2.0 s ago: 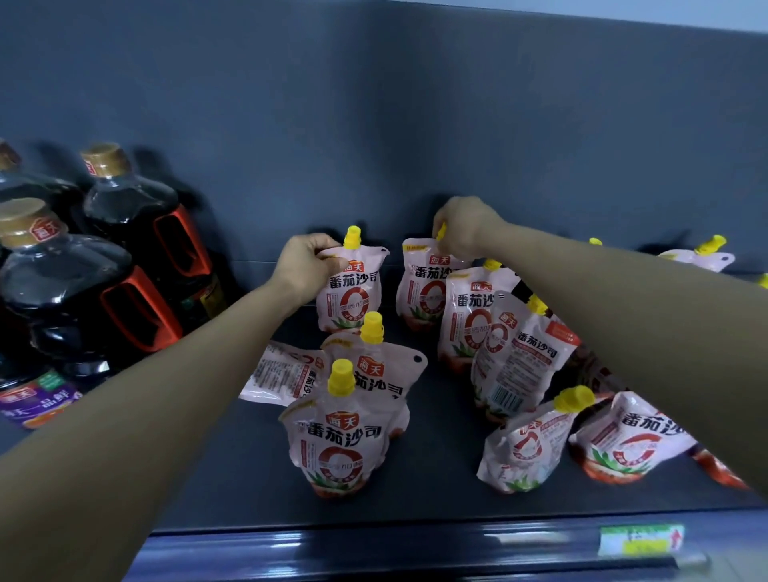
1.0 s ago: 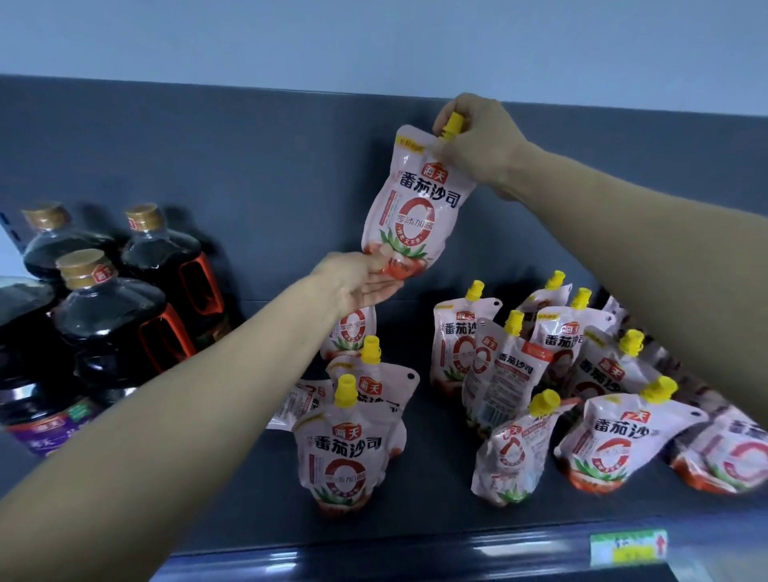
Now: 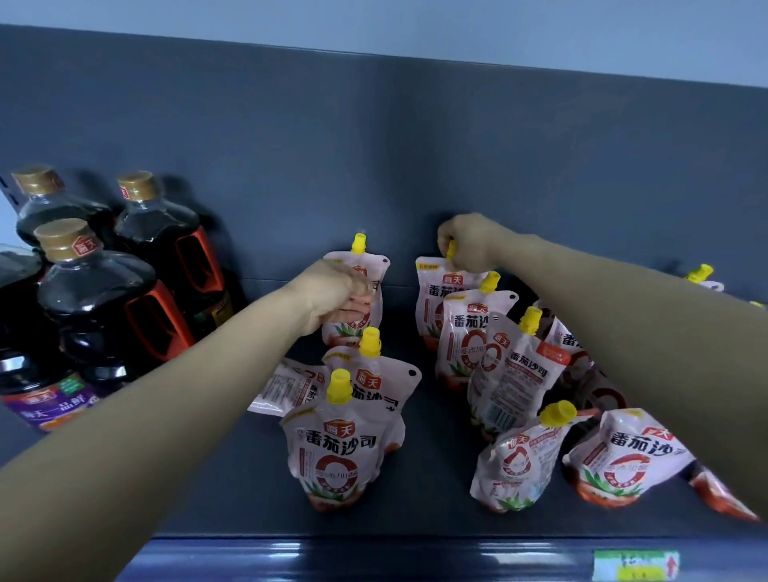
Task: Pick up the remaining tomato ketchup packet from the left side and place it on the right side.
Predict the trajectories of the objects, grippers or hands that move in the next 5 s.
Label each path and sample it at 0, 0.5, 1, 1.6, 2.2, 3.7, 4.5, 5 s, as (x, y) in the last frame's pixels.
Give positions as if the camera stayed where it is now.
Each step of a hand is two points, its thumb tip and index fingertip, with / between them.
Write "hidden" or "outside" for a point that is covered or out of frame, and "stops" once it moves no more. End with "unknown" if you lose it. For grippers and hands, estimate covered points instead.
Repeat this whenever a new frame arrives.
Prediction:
pink ketchup pouch with yellow cap: (439, 294) (431, 309) stops
pink ketchup pouch with yellow cap: (358, 294) (358, 294) (345, 315) (309, 197) (306, 208) (310, 233) (336, 310) (336, 315)
left hand: (368, 286)/(376, 284) (358, 298)/(368, 295) (308, 313)/(315, 310) (306, 239)/(288, 253) (308, 272)/(312, 263) (290, 269)/(309, 286) (280, 339)/(279, 329) (266, 414)/(295, 364)
right hand: (459, 257)/(447, 260) (412, 241)/(415, 229) (350, 296)/(369, 284) (359, 155)/(370, 156) (366, 153)/(373, 156) (353, 184)/(354, 188) (360, 281)/(366, 278) (353, 281)/(356, 262)

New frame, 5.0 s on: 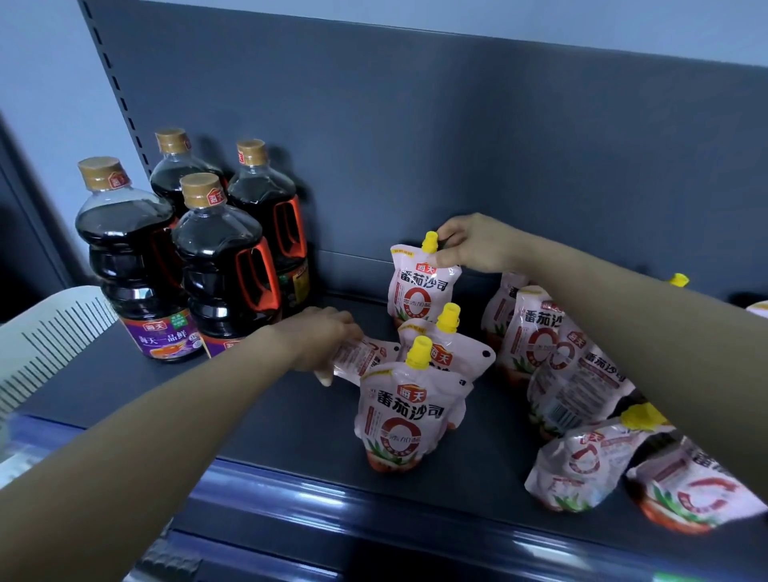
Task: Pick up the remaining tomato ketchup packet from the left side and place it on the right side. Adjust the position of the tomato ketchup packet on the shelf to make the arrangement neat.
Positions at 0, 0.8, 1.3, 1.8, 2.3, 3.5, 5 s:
pink ketchup pouch with yellow cap: (362, 358) (374, 235) (377, 179) (389, 193) (401, 213) (408, 314) (408, 314)
left hand: (332, 376)/(361, 336) (344, 222)/(365, 232) (359, 231)/(359, 242) (369, 237)/(361, 243) (382, 258)/(368, 266) (395, 259)/(407, 249) outside
right hand: (431, 262)/(433, 245) (384, 189)/(392, 173) (394, 132)/(403, 128) (407, 144)/(416, 141) (415, 164)/(424, 159) (460, 254)/(450, 248) outside

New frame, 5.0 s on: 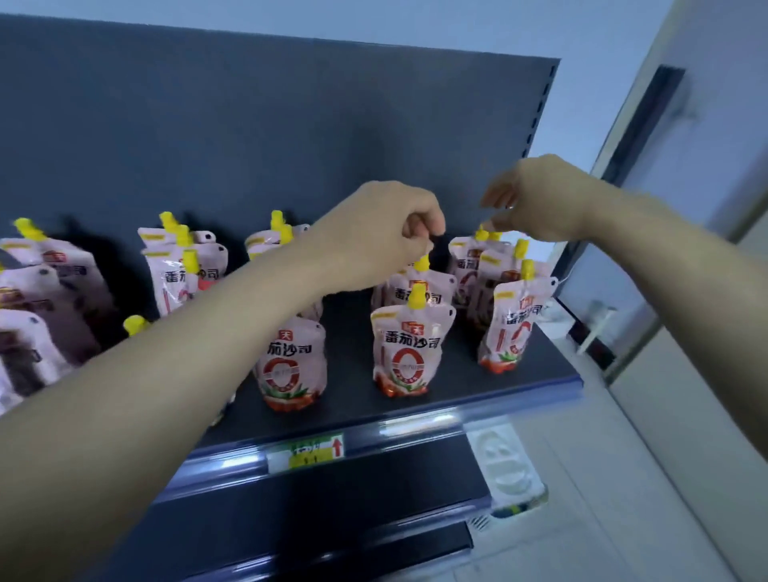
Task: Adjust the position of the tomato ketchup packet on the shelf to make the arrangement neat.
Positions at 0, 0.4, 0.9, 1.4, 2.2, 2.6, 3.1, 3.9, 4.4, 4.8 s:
pink ketchup pouch with yellow cap: hidden (497, 247) (497, 247) (497, 247) (486, 233) (483, 228) (508, 139) (513, 136) (510, 147) (512, 133)
left hand: (427, 238)/(442, 234) (479, 239)/(493, 238) (489, 222)/(498, 216) (468, 231)/(467, 224) (468, 240)/(466, 245) (474, 236)/(472, 242) (479, 174)/(481, 189) (482, 163)/(481, 169) (474, 173)/(477, 180) (465, 180)/(476, 180)
right hand: (485, 221)/(480, 204) (537, 229)/(536, 218) (514, 216)/(506, 211) (492, 240)/(482, 238) (486, 231)/(508, 223) (496, 218)/(494, 218) (528, 110)/(523, 109) (541, 105)/(536, 106) (530, 112)/(532, 115) (538, 102)/(538, 101)

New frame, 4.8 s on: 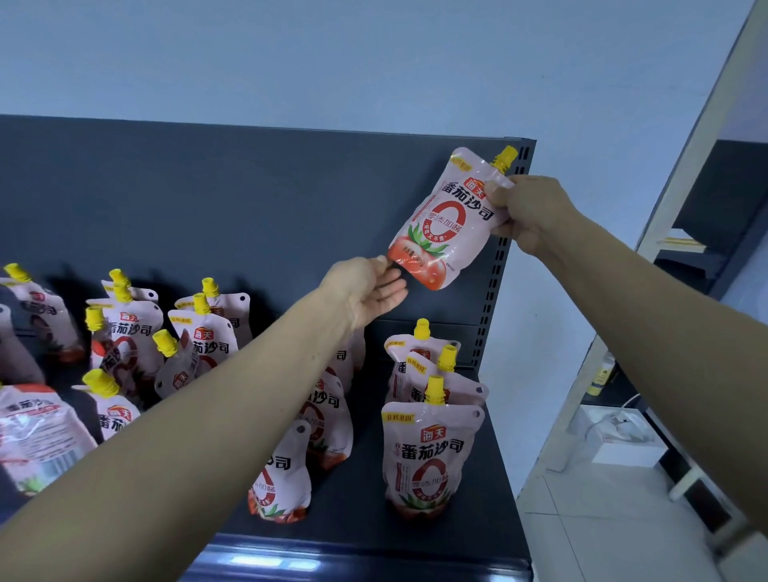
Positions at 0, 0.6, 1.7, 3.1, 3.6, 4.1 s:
pink ketchup pouch with yellow cap: (450, 221) (456, 227) (459, 241) (429, 316) stops
pink ketchup pouch with yellow cap: (412, 350) (412, 350) (412, 350) (426, 349) (436, 349) (445, 350)
left hand: (390, 268)/(401, 269) (428, 275)/(422, 269) (401, 298)/(400, 293) (402, 351)/(403, 351) (407, 339)/(406, 336) (424, 381)/(427, 372)
right hand: (486, 187)/(487, 187) (490, 207)/(490, 211) (478, 202)/(476, 209) (449, 345)/(458, 356) (454, 345)/(460, 353) (463, 342)/(459, 325)

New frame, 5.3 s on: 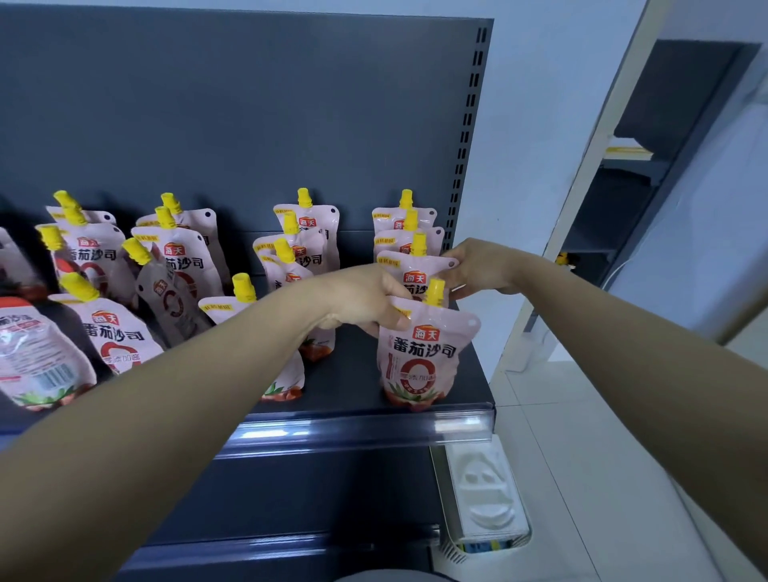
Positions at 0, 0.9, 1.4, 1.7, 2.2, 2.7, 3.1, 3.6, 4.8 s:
pink ketchup pouch with yellow cap: (416, 274) (414, 273) (396, 288) stops
pink ketchup pouch with yellow cap: (262, 346) (262, 346) (262, 346) (262, 346) (262, 346) (258, 350) (274, 359) stops
pink ketchup pouch with yellow cap: (294, 282) (294, 282) (294, 282) (294, 282) (294, 282) (287, 303) (285, 284) (281, 281) (278, 286)
left hand: (407, 325)/(419, 318) (402, 337)/(411, 327) (400, 357)/(412, 339) (402, 356)/(413, 338) (289, 256)/(297, 233) (242, 330)/(246, 318) (261, 340)/(272, 325) (258, 345)/(268, 336) (245, 237)/(249, 230)
right hand: (427, 286)/(425, 285) (442, 264)/(453, 271) (436, 308)/(446, 313) (442, 304)/(449, 309) (356, 227)/(364, 229) (307, 279)/(313, 278) (302, 278)/(313, 276) (295, 275)/(308, 277) (326, 213)/(323, 208)

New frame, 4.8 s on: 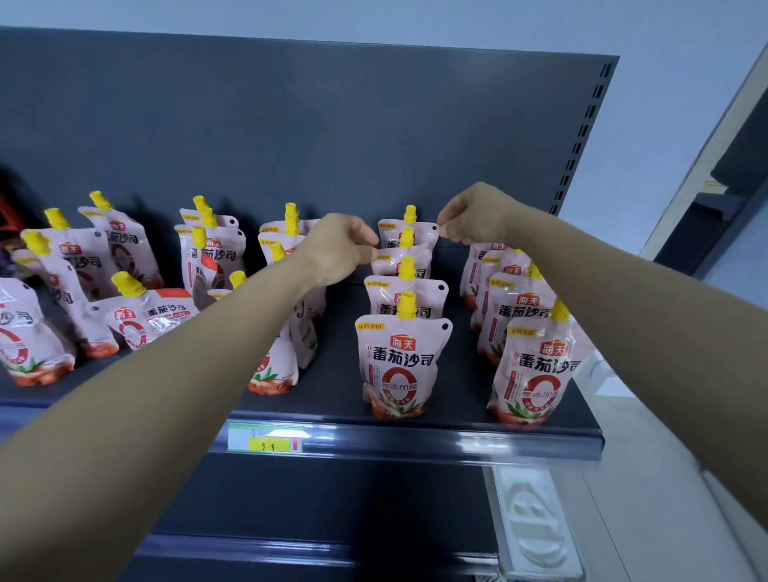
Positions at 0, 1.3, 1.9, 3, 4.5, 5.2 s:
pink ketchup pouch with yellow cap: (402, 262) (407, 279) (406, 277) (405, 273) (400, 281) (400, 281)
pink ketchup pouch with yellow cap: (271, 358) (271, 358) (271, 358) (271, 358) (271, 358) (238, 339)
pink ketchup pouch with yellow cap: (301, 330) (301, 330) (301, 330) (301, 330) (301, 330) (276, 281)
left hand: (377, 250)/(377, 243) (395, 267)/(401, 265) (394, 259)/(395, 261) (392, 262)/(395, 254) (245, 245)/(247, 240) (245, 315)/(234, 318)
right hand: (449, 232)/(440, 227) (421, 236)/(422, 235) (404, 223)/(407, 226) (435, 204)/(435, 206) (284, 250)/(294, 250) (291, 280)/(299, 270)

